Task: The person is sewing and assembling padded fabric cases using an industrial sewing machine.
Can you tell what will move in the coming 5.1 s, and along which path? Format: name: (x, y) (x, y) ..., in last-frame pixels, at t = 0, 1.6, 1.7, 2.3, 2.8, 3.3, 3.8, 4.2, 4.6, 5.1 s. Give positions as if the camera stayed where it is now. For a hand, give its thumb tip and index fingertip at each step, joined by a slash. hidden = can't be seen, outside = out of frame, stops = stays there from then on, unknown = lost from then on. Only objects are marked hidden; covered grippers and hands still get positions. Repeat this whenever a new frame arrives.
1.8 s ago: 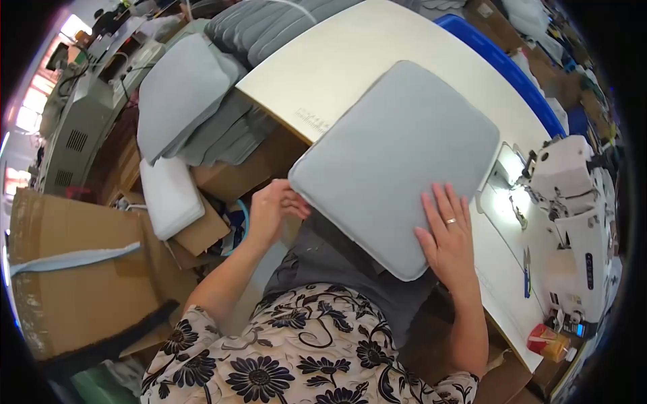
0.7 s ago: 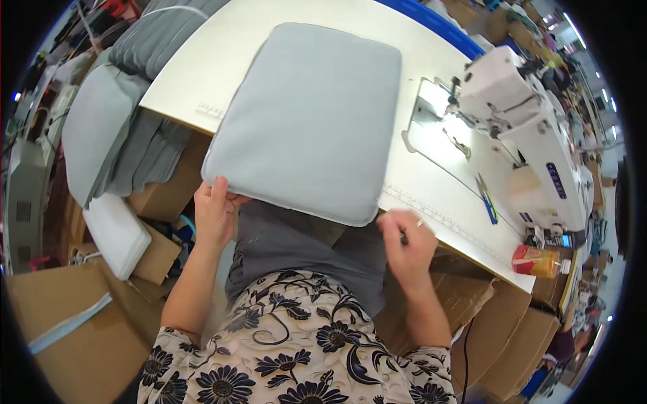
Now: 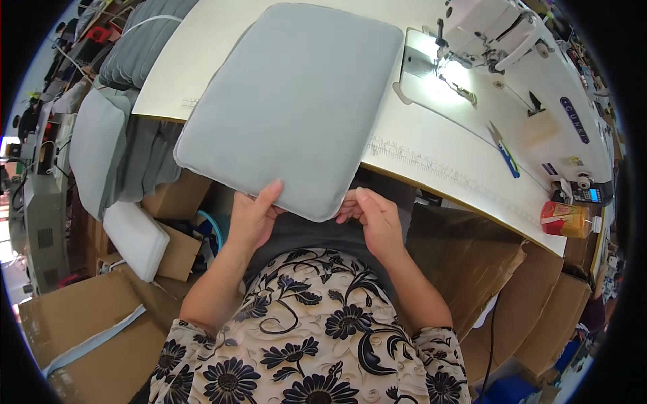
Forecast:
sewn gray padded case: (291, 109) (288, 92) (288, 90) (294, 83) (308, 82) (303, 84) (305, 82) (306, 79) (336, 70) (346, 63)
blue and green thread snips: (504, 150) (504, 150) (504, 150) (501, 145) (384, 191) (369, 184) (371, 190) (441, 174) (500, 134) (509, 152)
left hand: (276, 182)/(274, 160) (222, 158)/(247, 162) (237, 165)/(259, 178) (320, 188)/(338, 156) (329, 179)/(337, 164) (327, 175)/(337, 158) (334, 177)/(342, 160) (336, 180)/(348, 163) (373, 157)/(387, 139) (381, 153)/(394, 131)
right hand: (357, 193)/(337, 200) (448, 111)/(447, 104) (442, 130)/(440, 124) (505, 155)/(505, 140) (384, 203)/(393, 170) (375, 197)/(377, 168) (353, 195)/(365, 172) (432, 181)/(449, 157) (482, 152)/(484, 139) (414, 169)/(410, 143)

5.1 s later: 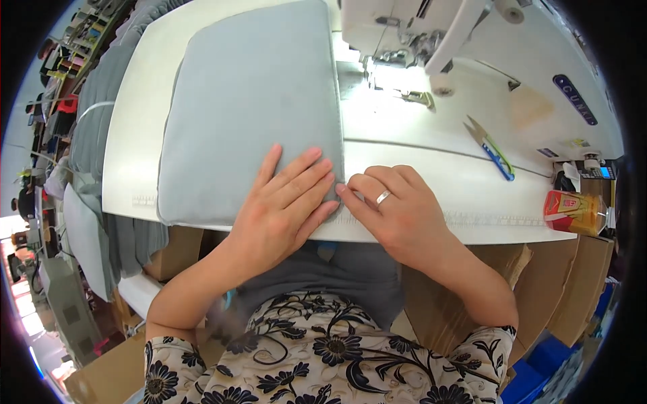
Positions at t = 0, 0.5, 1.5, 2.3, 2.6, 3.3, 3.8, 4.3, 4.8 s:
sewn gray padded case: (253, 116) (277, 49) (258, 28) (157, 122) (229, 141) (221, 173) (208, 180) (196, 18) hidden
left hand: (322, 204)/(330, 177) (356, 113)/(358, 95) (322, 95)/(325, 72) (157, 226)/(171, 220) (251, 243)/(261, 241) (204, 256)/(207, 235) (158, 246)/(157, 231) (167, 47)/(178, 45) (158, 195)/(160, 184)
right hand: (365, 213)/(352, 186) (394, 127)/(380, 109) (388, 126)/(376, 114) (334, 161)/(298, 142) (282, 187)/(259, 157) (270, 185)/(262, 140) (295, 116)/(291, 105) (339, 141)/(327, 128) (360, 131)/(349, 120)

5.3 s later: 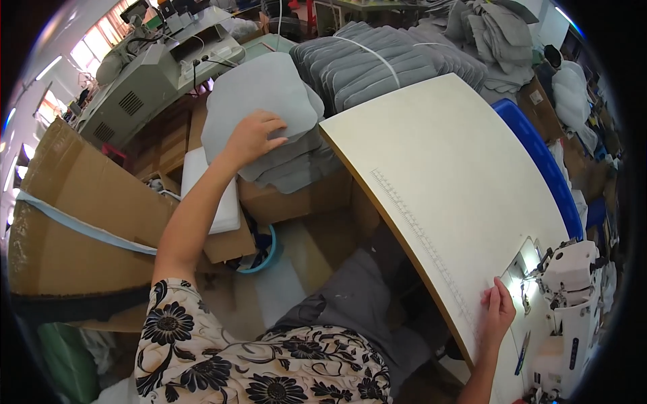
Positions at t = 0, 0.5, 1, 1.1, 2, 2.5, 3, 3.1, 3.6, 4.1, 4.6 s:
light gray fabric panel: (258, 101) (253, 97) (468, 140) (499, 133) (441, 225) (450, 232) (454, 235) (457, 242) (491, 299) (487, 298) (428, 281)
white foam padding sheet: (210, 192) (210, 192) (210, 192) (210, 192) (210, 192) (212, 188) (164, 143) (198, 104) (458, 242) (466, 248) (463, 245)
left hand: (281, 136)/(282, 126) (243, 90)/(243, 95) (491, 55)/(480, 55) (495, 22)/(486, 29) (449, 256)/(461, 226) (247, 190)/(233, 179) (166, 159)/(165, 152) (194, 136)/(192, 119) (369, 204)/(399, 218) (439, 267)/(459, 248) (444, 263)/(464, 242)
right hand: (495, 290)/(493, 279) (496, 288)/(494, 276) (512, 280)/(526, 252) (536, 264)/(548, 231) (462, 281)/(476, 256) (483, 284)/(489, 260) (481, 287)/(489, 262) (482, 293)/(493, 269) (463, 326)/(474, 313) (465, 324)/(480, 313) (453, 345)/(463, 335)

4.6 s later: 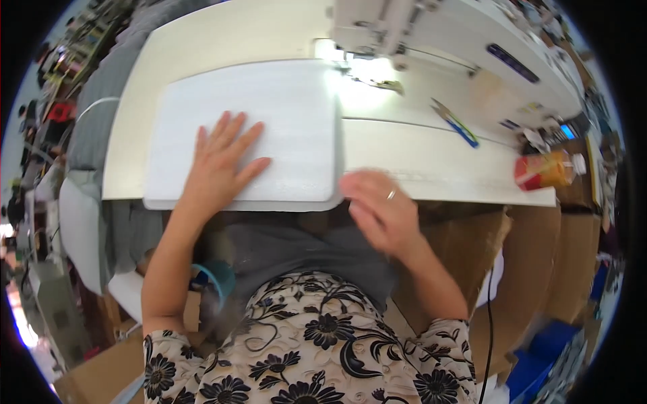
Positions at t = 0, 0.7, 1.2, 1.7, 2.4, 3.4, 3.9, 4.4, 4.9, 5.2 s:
light gray fabric panel: (253, 205) (253, 205) (253, 205) (253, 205) (253, 205) (253, 205) (335, 156) (334, 150) (189, 91) (190, 88)
white foam padding sheet: (248, 133) (269, 133) (269, 133) (269, 133) (269, 133) (269, 133) (269, 133) (324, 101) hidden hidden
gray fabric panel with seam: hidden (474, 274) (461, 267) (512, 275) (281, 135) (234, 172) (228, 173) (242, 156) (256, 156) (256, 154)
left hand: (259, 162)/(255, 127) (378, 273)/(388, 268) (347, 247)/(356, 243) (474, 266)/(501, 272) (185, 11)/outside (278, 116)/(269, 89) (273, 123)/(266, 95) (287, 97)/(278, 90) (315, 90)/(304, 88) (323, 83)/(319, 81)
right hand: (351, 208)/(344, 192) (480, 254)/(479, 265) (468, 236)/(462, 246) (530, 268)/(530, 262) (412, 319)/(409, 319) (340, 193)/(339, 172) (334, 102)/(340, 98) (337, 98)/(335, 93) (346, 92)/(337, 96) (338, 97)/(335, 98)

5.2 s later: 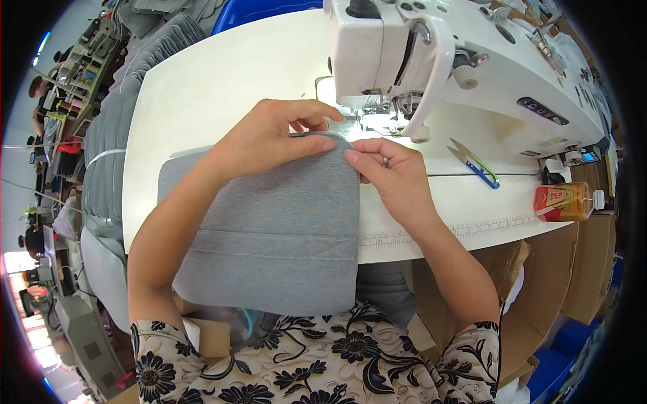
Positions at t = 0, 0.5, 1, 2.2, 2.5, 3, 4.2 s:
gray fabric panel with seam: (268, 224) (268, 227) (271, 223) (275, 197) (270, 199) (274, 198) (282, 204)
left hand: (331, 142)/(327, 137) (336, 140)/(335, 139) (337, 140)/(336, 135) (346, 116)/(347, 98) (348, 114)/(349, 97) (332, 276)/(343, 247) (328, 270)/(343, 261)
right hand: (349, 154)/(346, 151) (375, 189)/(357, 168) (362, 209)/(351, 193) (370, 184)/(360, 171) (369, 181)/(360, 168) (372, 269)/(363, 261) (361, 271)/(358, 265)

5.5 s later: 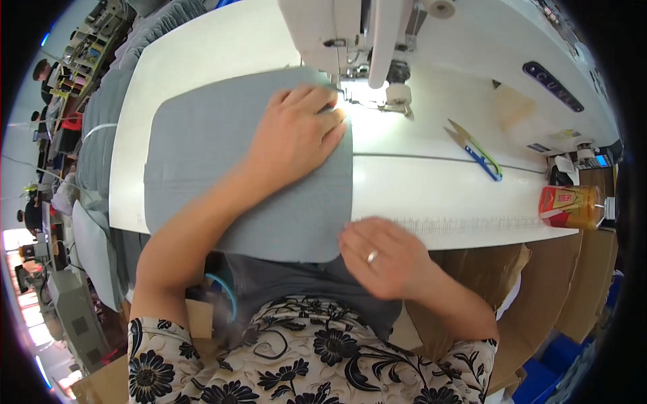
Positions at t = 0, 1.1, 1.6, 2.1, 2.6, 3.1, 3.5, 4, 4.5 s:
gray fabric panel with seam: (251, 170) (249, 125) (245, 126) (243, 120) (243, 108) (252, 105) (251, 105) (246, 82) (234, 98)
left hand: (339, 127)/(335, 117) (338, 127)/(341, 112) (340, 126)/(338, 112) (340, 119)/(337, 106) (335, 104)/(333, 96) (323, 174)/(334, 153) (315, 174)/(337, 159) (317, 138)/(338, 125) (321, 116)/(331, 102)
right hand: (354, 252)/(351, 244) (360, 208)/(353, 192) (360, 203)/(354, 190) (359, 196)/(353, 186) (352, 174)/(349, 168) (360, 161)/(350, 151) (369, 173)/(352, 157) (370, 142)/(355, 126) (370, 129)/(357, 118)

